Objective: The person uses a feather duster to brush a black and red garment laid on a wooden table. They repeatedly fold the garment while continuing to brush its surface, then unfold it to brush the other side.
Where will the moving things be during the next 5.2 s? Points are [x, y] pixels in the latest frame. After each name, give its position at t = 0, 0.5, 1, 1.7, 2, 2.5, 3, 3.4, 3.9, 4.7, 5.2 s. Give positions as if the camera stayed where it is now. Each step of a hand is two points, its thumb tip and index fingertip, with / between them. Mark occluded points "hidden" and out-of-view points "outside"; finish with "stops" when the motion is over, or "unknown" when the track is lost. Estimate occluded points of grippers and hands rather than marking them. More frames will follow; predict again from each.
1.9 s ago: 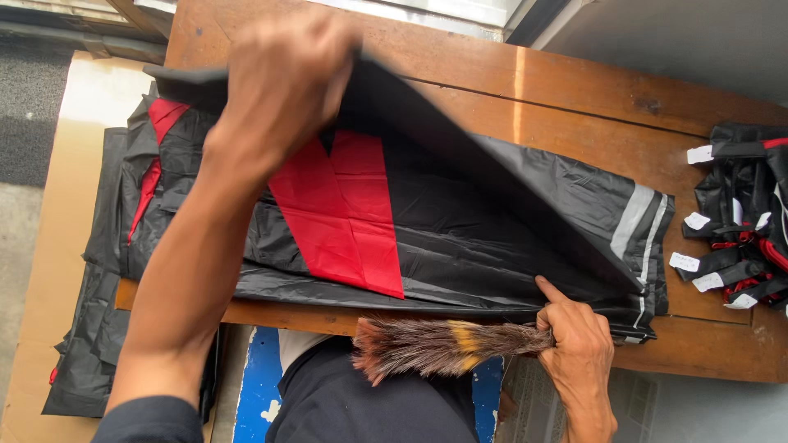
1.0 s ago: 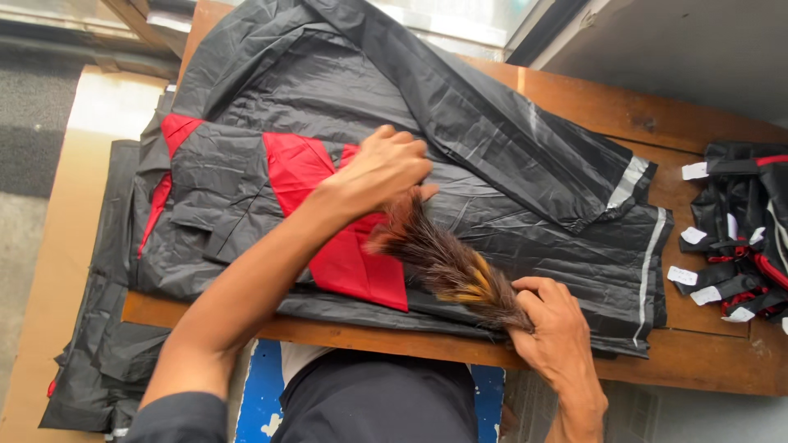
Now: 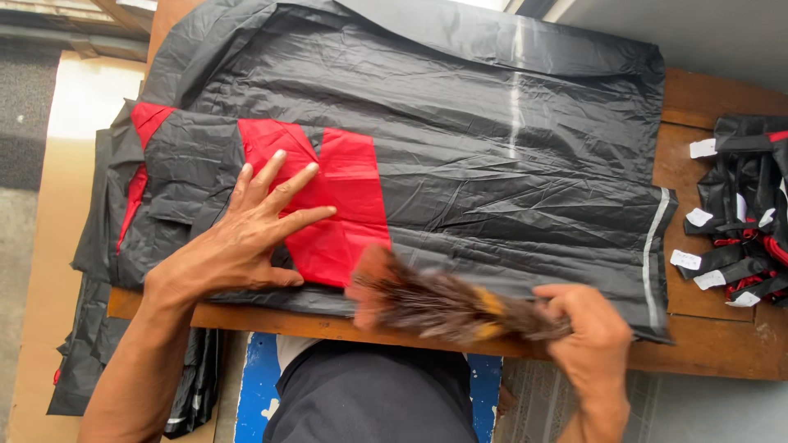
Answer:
brown and yellow feather duster: [474, 313] [644, 147] [391, 352] [408, 411] [398, 400] [413, 275] [406, 294] [408, 295] [416, 259] [510, 191] [567, 213]
black and red garment: [382, 185] [383, 187] [411, 171] [405, 218] [398, 228] [392, 223] [408, 212] [405, 221] [355, 229] [363, 228] [368, 227]
left hand: [302, 283]/[335, 213] [317, 212]/[344, 188] [331, 103]/[340, 94] [298, 81]/[308, 60] [340, 79]/[316, 46] [399, 69]/[436, 55] [468, 51]/outside [312, 153]/[277, 81] [272, 89]/[186, 11] [249, 135]/[197, 93] [224, 107]/[198, 74]
right hand: [543, 303]/[549, 321] [698, 178]/[713, 166] [478, 275]/[470, 297] [461, 373]/[470, 377] [448, 374]/[451, 375] [528, 224]/[508, 250] [511, 262]/[500, 272] [480, 286]/[498, 299] [463, 289]/[479, 262] [524, 261]/[539, 229] [540, 276]/[564, 269]

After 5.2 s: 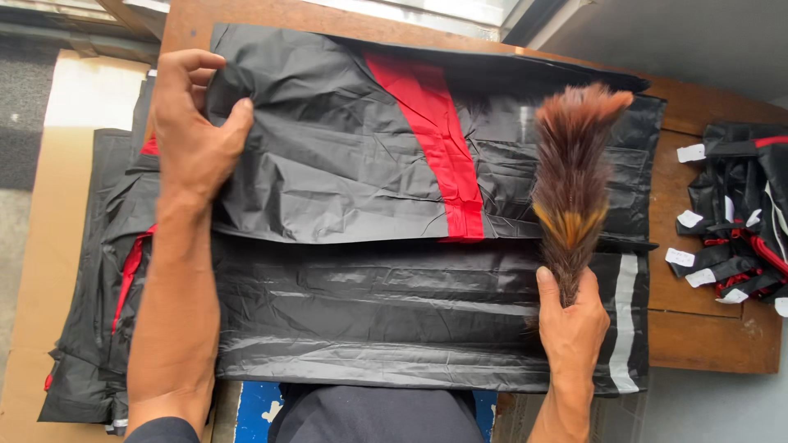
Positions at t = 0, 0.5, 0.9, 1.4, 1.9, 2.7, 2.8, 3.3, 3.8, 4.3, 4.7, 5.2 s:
brown and yellow feather duster: [570, 212] [575, 215] [585, 226] [582, 177] [598, 207] [510, 198] [440, 228] [454, 269] [495, 258] [533, 247] [611, 260] [610, 248]
black and red garment: [382, 221] [389, 225] [380, 237] [374, 204] [389, 193] [389, 193] [389, 193] [389, 193] [399, 168] [414, 151] [406, 164] [395, 169]
left hand: [242, 101]/[219, 67] [383, 275]/[406, 224] [376, 214]/[348, 218] [390, 170]/[369, 95] [365, 237]/[381, 181] [395, 224]/[388, 165] [396, 222]/[391, 162] [386, 196]/[385, 145] [366, 140]/[368, 136] [375, 134]/[380, 124] [365, 173]/[378, 130] [361, 141]/[376, 124]
right hand: [544, 271]/[566, 266] [590, 279]/[595, 254] [590, 297]/[596, 261] [577, 245]/[595, 214] [577, 285]/[604, 257] [511, 283]/[526, 249] [472, 300]/[475, 267] [475, 350]/[474, 318] [499, 326]/[502, 294] [540, 315]/[543, 285] [584, 320]/[609, 302] [596, 312]/[610, 292]

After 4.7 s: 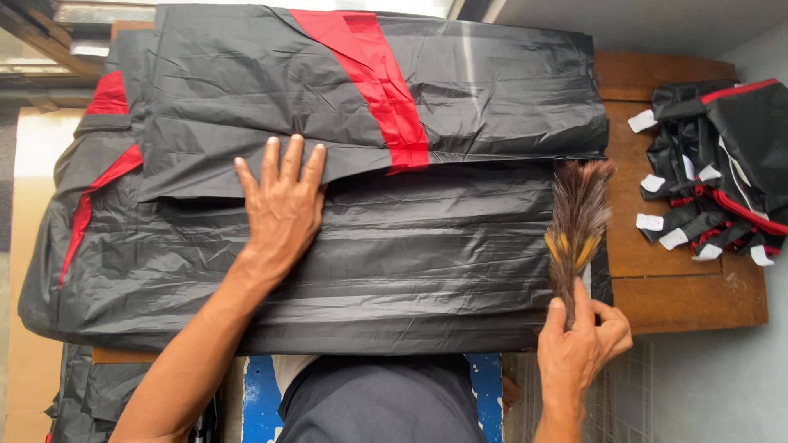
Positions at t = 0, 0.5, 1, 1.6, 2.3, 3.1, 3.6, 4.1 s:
brown and yellow feather duster: [573, 240] [570, 228] [288, 298] [262, 264] [373, 288] [584, 221] [593, 235] [464, 138]
black and red garment: [339, 178] [328, 182] [327, 187] [329, 182] [339, 180] [339, 196] stops
left hand: [317, 191]/[321, 147] [304, 161]/[316, 143] [304, 166]/[309, 162] [305, 149]/[316, 150] [316, 166]/[319, 143] [369, 165]/[393, 137] [402, 189]/[417, 173] [413, 192]/[375, 141]
right hand: [557, 303]/[577, 282] [568, 294]/[577, 271] [356, 336]/[324, 304] [311, 300]/[287, 277] [411, 344]/[403, 311] [559, 286]/[589, 258] [572, 297]/[597, 272] [468, 214]/[475, 173]

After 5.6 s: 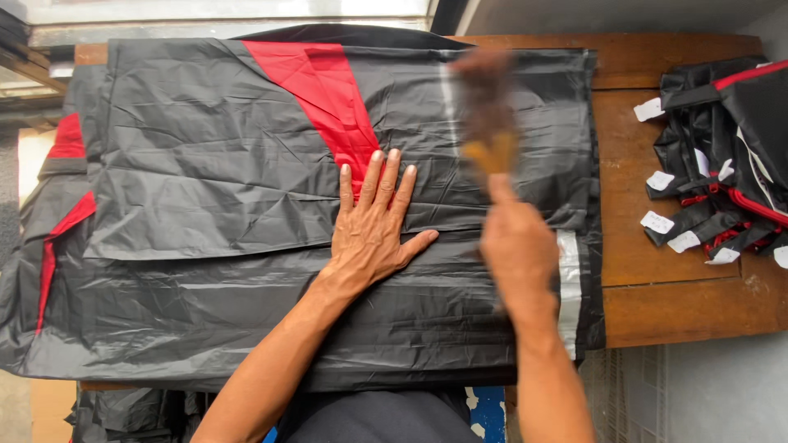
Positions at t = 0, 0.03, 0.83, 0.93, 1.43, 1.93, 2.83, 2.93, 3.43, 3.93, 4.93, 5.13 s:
brown and yellow feather duster: [490, 145] [525, 147] [611, 148] [525, 161] [512, 196] [512, 196] [521, 189] [526, 173] [474, 164] [249, 150] [488, 140] [469, 170]
left hand: [437, 235]/[414, 167] [438, 235]/[415, 167] [441, 232]/[417, 163] [441, 236]/[422, 168] [436, 223]/[447, 196] [434, 219]/[443, 193] [437, 220]/[448, 196] [443, 214]/[450, 187] [337, 236]/[288, 181] [317, 245]/[277, 193] [319, 233]/[281, 180] [317, 210]/[277, 157]
right hand: [500, 212]/[496, 177] [523, 211]/[522, 177] [589, 210]/[599, 178] [516, 233]/[516, 198] [586, 205]/[585, 201] [568, 214]/[584, 217] [465, 276]/[503, 233] [482, 262]/[510, 227] [475, 256]/[477, 226] [291, 203]/[265, 190] [491, 216]/[503, 183] [472, 235]/[488, 204]

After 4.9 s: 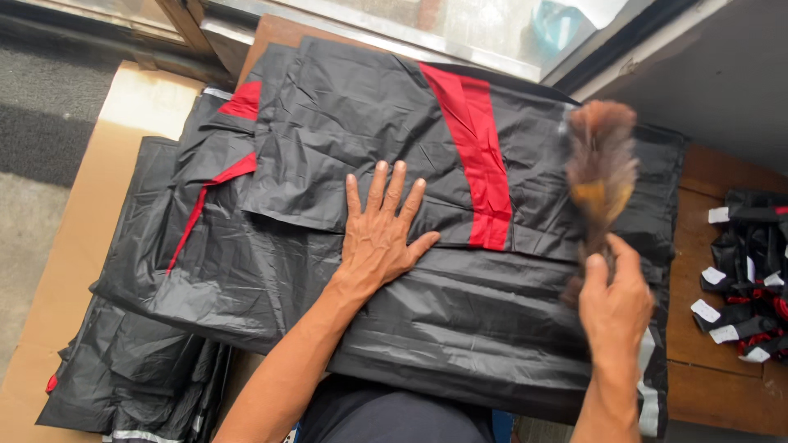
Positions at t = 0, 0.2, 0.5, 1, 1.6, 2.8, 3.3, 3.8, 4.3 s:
brown and yellow feather duster: [600, 197] [572, 217] [459, 240] [607, 306] [531, 278] [672, 300] [475, 353] [469, 324] [400, 270]
black and red garment: [412, 240] [412, 240] [412, 240] [412, 240] [432, 202] [434, 203] [443, 206] [446, 213] [437, 211]
left hand: [437, 234]/[423, 179] [440, 213]/[425, 159] [432, 209]/[434, 147] [463, 230]/[479, 173] [451, 178]/[466, 179] [459, 184]/[463, 184] [469, 214]/[473, 181] [469, 192]/[460, 187] [454, 190]/[468, 183]
right hand: [597, 260]/[610, 235] [571, 273]/[589, 250] [489, 307]/[489, 273] [598, 371]/[610, 349] [538, 345]/[546, 313] [665, 357]/[675, 341] [524, 417]/[517, 386] [511, 387]/[501, 358] [458, 321]/[436, 294]

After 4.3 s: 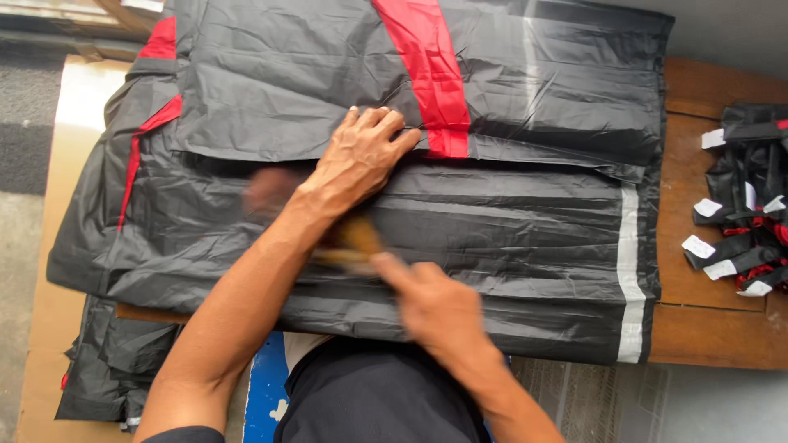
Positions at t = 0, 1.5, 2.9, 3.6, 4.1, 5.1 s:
brown and yellow feather duster: [348, 240] [630, 229] [536, 8] [522, 170] [514, 178] [671, 233]
black and red garment: [382, 172] [350, 200] [394, 184] [388, 92] [384, 106] [367, 126]
left hand: [397, 147]/[413, 137] [374, 292]/[390, 234] [247, 48]/[245, 20] [268, 133]/[277, 108] [276, 145]/[283, 123] [435, 222]/[456, 216]
right hand: [407, 287]/[379, 262] [620, 298]/[633, 284] [581, 65]/[583, 52] [573, 185]/[562, 173] [556, 205]/[558, 200] [612, 288]/[628, 271]

